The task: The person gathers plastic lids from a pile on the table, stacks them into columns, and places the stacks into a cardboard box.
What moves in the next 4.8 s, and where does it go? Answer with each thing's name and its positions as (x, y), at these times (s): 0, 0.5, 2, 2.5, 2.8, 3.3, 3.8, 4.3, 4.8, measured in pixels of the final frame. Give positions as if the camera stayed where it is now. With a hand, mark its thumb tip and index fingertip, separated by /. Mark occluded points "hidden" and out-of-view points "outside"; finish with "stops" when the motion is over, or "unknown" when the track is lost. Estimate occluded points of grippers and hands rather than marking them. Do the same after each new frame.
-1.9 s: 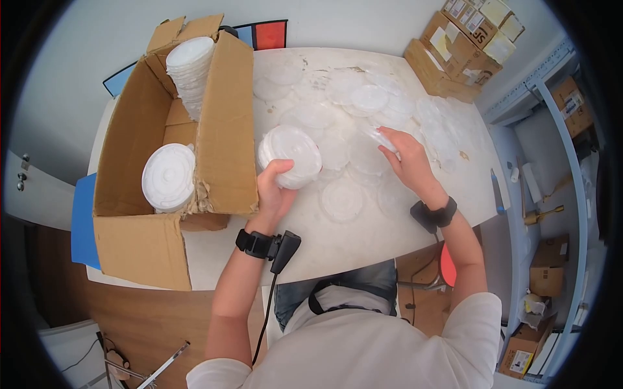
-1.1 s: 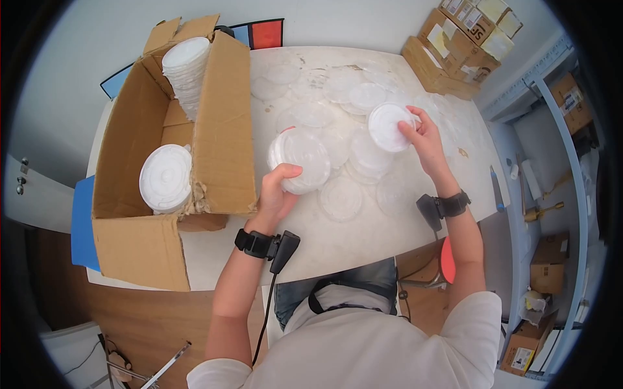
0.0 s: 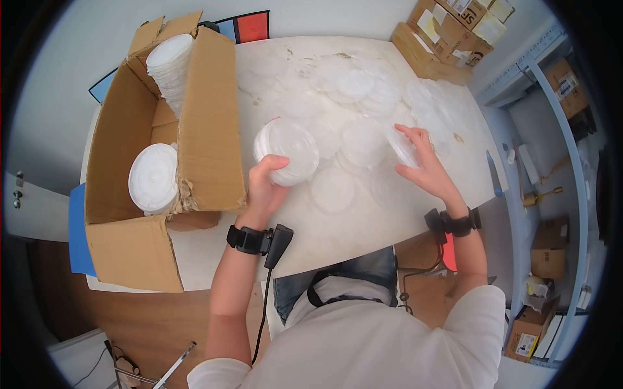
small bunch of translucent plastic lids: (402, 148) (390, 191) (383, 151) (366, 139) (303, 88) (325, 100) (318, 149) (321, 147) (326, 152)
right hand: (398, 166)/(397, 130) (395, 197)/(399, 179) (389, 153)/(382, 139) (368, 134)/(370, 118) (305, 81)/(309, 84) (324, 101)/(340, 79) (310, 176)/(310, 121) (312, 179)/(308, 115) (311, 193)/(302, 127)

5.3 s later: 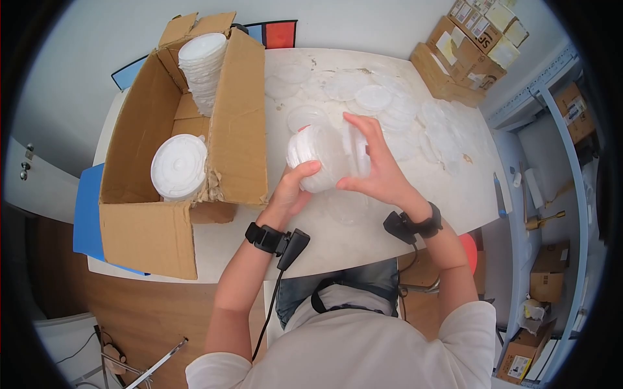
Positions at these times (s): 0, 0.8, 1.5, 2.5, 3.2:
stack of translucent plastic lids: (312, 158) (319, 161) (328, 164) (330, 157) (185, 111)
small bunch of translucent plastic lids: (356, 154) (351, 156) (343, 163) hidden hidden
left hand: (316, 164)/(317, 134) (331, 172)/(319, 132) (324, 170)/(329, 142) (330, 178)/(311, 117) (316, 150)/(329, 140)
right hand: (337, 183)/(352, 112) (331, 190)/(338, 126) (334, 192)/(328, 127) (347, 149)/(330, 142) (172, 116)/(164, 106)

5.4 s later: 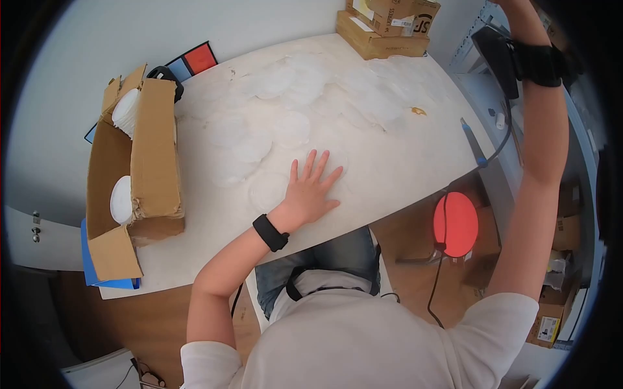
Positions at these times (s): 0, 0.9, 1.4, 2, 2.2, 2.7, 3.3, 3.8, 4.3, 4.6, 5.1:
stack of clear plastic lids: hidden (272, 196) (279, 178) (248, 144) (238, 150) (238, 157) (257, 159) (251, 160) (257, 162) (270, 170) (262, 165)
few clear plastic lids: hidden (322, 164) (311, 124) (314, 124) (283, 134) (295, 140) (264, 158) hidden hidden hidden hidden
clear round plastic lid: hidden hidden hidden hidden hidden hidden hidden (312, 144) (300, 166) (274, 165) hidden

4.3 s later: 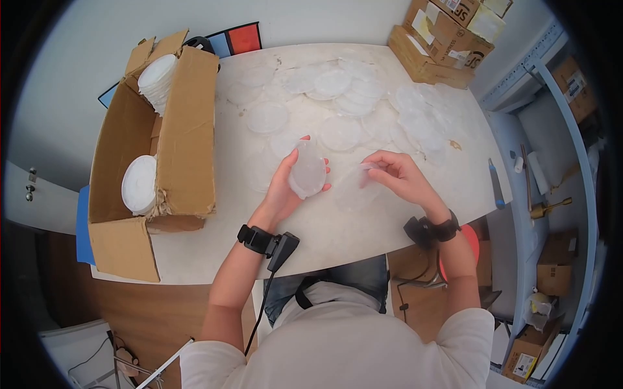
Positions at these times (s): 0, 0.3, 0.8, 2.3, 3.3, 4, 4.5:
stack of clear plastic lids: (308, 169) (323, 183) (316, 176) (327, 201) (322, 200) (294, 164) (299, 166)
clear round plastic lid: (356, 186) (328, 178) hidden hidden hidden hidden hidden
few clear plastic lids: hidden hidden hidden (293, 126) (264, 113) (318, 149) (307, 163)
left hand: (292, 146)/(310, 140) (299, 152)/(340, 155) (299, 150)/(324, 145) (326, 211)/(350, 179) (321, 211)/(347, 182) (278, 148)/(299, 131) (296, 161)/(315, 152)
right hand: (369, 173)/(361, 168) (332, 169)/(330, 158) (319, 193)/(317, 146) (287, 144)/(292, 102) (266, 133)/(260, 100) (312, 170)/(305, 116) (296, 197)/(295, 132)

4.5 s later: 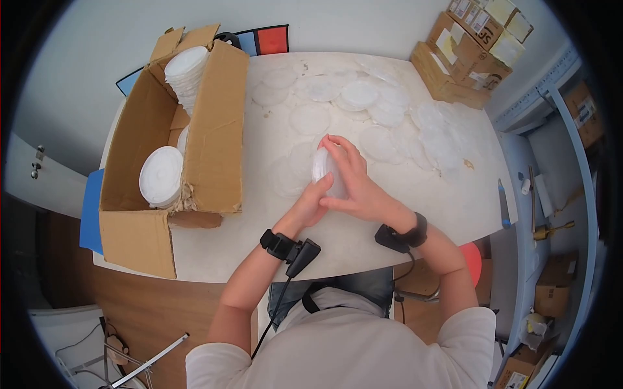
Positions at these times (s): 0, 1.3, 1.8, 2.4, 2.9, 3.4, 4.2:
stack of clear plastic lids: (326, 173) (355, 221) (357, 222) (355, 222) (354, 228) (313, 163) (329, 167)
small bunch of clear plastic lids: (306, 159) (314, 158) (310, 153) (308, 153) (307, 164) (381, 153) (360, 155)
left hand: (326, 169)/(340, 161) (340, 241)/(377, 215) (342, 243)/(376, 218) (341, 243)/(377, 216) (337, 249)/(375, 225) (308, 173)/(333, 144) (323, 169)/(336, 152)
right hand: (321, 203)/(327, 140) (315, 154)/(314, 126) (309, 182)/(300, 134) (302, 176)/(296, 136) (319, 180)/(304, 146) (401, 138)/(367, 134) (357, 147)/(359, 132)

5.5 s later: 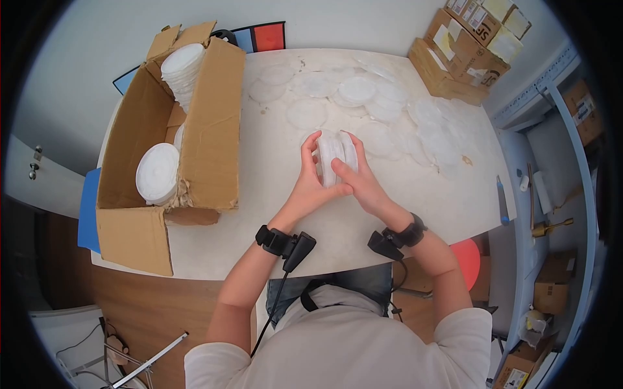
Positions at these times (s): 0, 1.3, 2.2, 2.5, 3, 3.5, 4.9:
stack of clear plastic lids: (334, 159) (308, 155) (268, 149) (269, 149) (310, 156) (303, 155) (310, 160)
clear round plastic lid: (307, 114) (307, 114) (307, 113) (311, 122) (321, 150) hidden hidden
left hand: (354, 188)/(318, 131) (324, 165)/(303, 130) (272, 142)/(268, 134) (275, 141)/(271, 135) (305, 151)/(318, 140) (311, 155)/(314, 140) (318, 162)/(319, 146)
right hand: (334, 157)/(341, 134) (333, 151)/(328, 128) (304, 125)/(307, 111) (311, 132)/(311, 119) (320, 125)/(308, 126) (308, 109)/(312, 88) (307, 142)/(295, 108)

